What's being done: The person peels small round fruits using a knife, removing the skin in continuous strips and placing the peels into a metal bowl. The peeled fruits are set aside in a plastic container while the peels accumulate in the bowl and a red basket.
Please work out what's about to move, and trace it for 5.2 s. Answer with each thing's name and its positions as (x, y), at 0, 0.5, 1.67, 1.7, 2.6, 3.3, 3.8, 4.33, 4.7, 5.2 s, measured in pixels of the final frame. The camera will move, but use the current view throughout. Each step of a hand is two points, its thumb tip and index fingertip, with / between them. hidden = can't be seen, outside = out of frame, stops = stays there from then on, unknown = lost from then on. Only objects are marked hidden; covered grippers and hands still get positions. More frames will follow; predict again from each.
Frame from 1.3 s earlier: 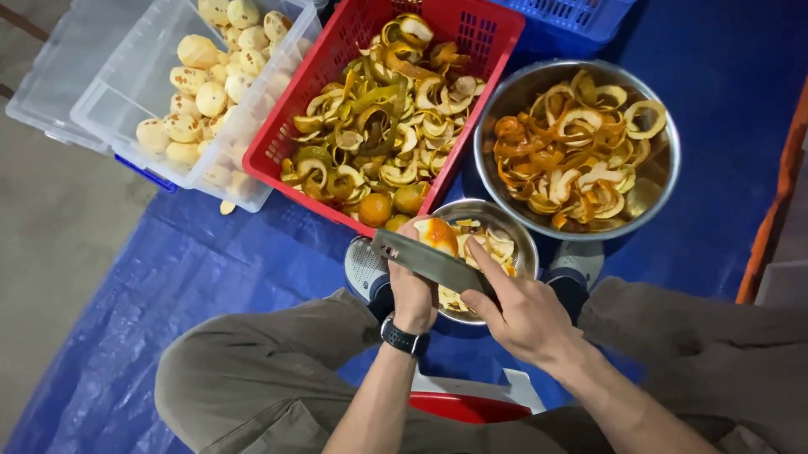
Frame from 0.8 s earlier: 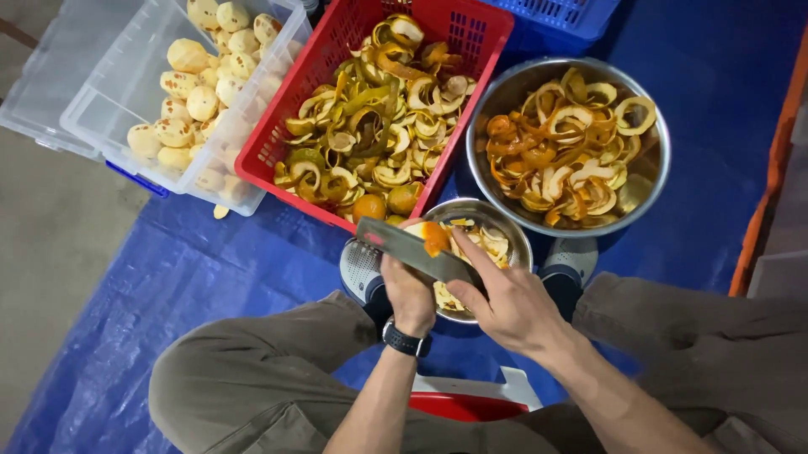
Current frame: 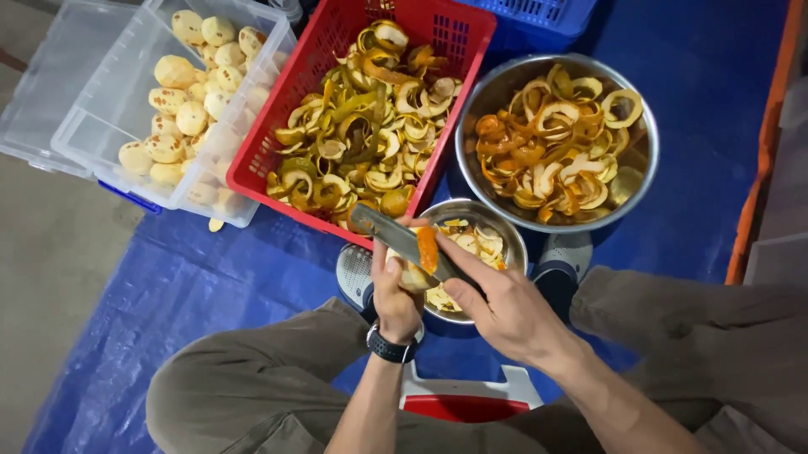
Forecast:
wide-bladed knife with wooden handle: (419, 250) (430, 271) (448, 267) (450, 265) hidden (434, 268) (456, 251) (445, 268) (440, 267) (461, 259)
small round citrus fruit: (412, 265) (404, 244) (414, 261) (415, 261) (436, 265) (429, 274) (447, 276) (418, 267) (421, 273) (440, 286)
left hand: (396, 260)/(408, 217) (378, 246)/(400, 225) (387, 247)/(404, 232) (388, 248)/(405, 233) (412, 241)/(429, 243) (412, 253)/(420, 251) (425, 254)/(436, 250) (395, 242)/(424, 237) (403, 244)/(427, 237) (430, 255)/(451, 263)
right hand: (441, 278)/(430, 230) (457, 297)/(453, 243) (466, 294)/(457, 256) (464, 293)/(456, 254) (471, 256)/(472, 255) (448, 285)/(458, 262) (463, 268)/(470, 253) (462, 288)/(469, 256) (454, 288)/(460, 253) (472, 273)/(464, 244)

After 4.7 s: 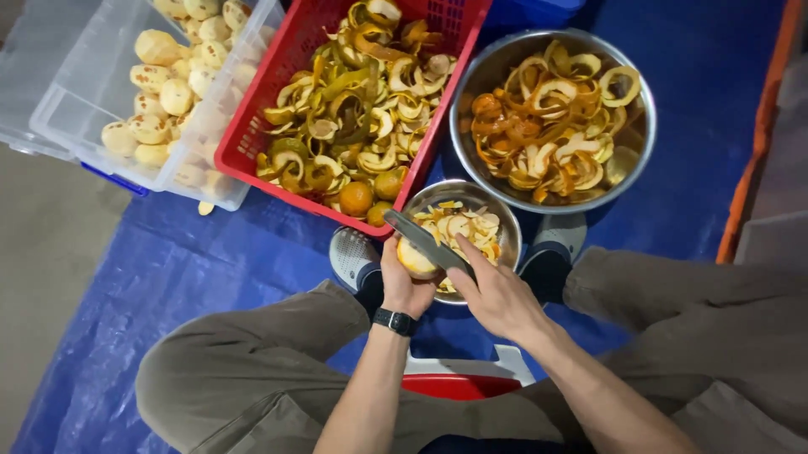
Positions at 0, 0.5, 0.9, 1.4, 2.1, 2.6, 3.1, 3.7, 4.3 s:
wide-bladed knife with wooden handle: (437, 250) (459, 241) (475, 239) (435, 266) (430, 252) (482, 243) (463, 242) (428, 255) (454, 237)
small round citrus fruit: (418, 256) (437, 269) (433, 251) (416, 265) (425, 265) (446, 261) (424, 249) (435, 256) (447, 263)
left hand: (399, 227)/(424, 220) (427, 238)/(448, 246) (412, 227)/(435, 232) (402, 223)/(419, 226) (411, 227)/(425, 227) (418, 236)/(439, 221) (397, 224)/(419, 231) (412, 221)/(428, 237) (439, 230)/(445, 230)
right hand: (451, 270)/(458, 236) (470, 255)/(461, 226) (478, 250)/(477, 239) (460, 290)/(466, 250) (450, 273)/(458, 238) (479, 250)/(472, 222) (470, 253)/(479, 234) (450, 278)/(458, 231) (470, 252)/(462, 218)

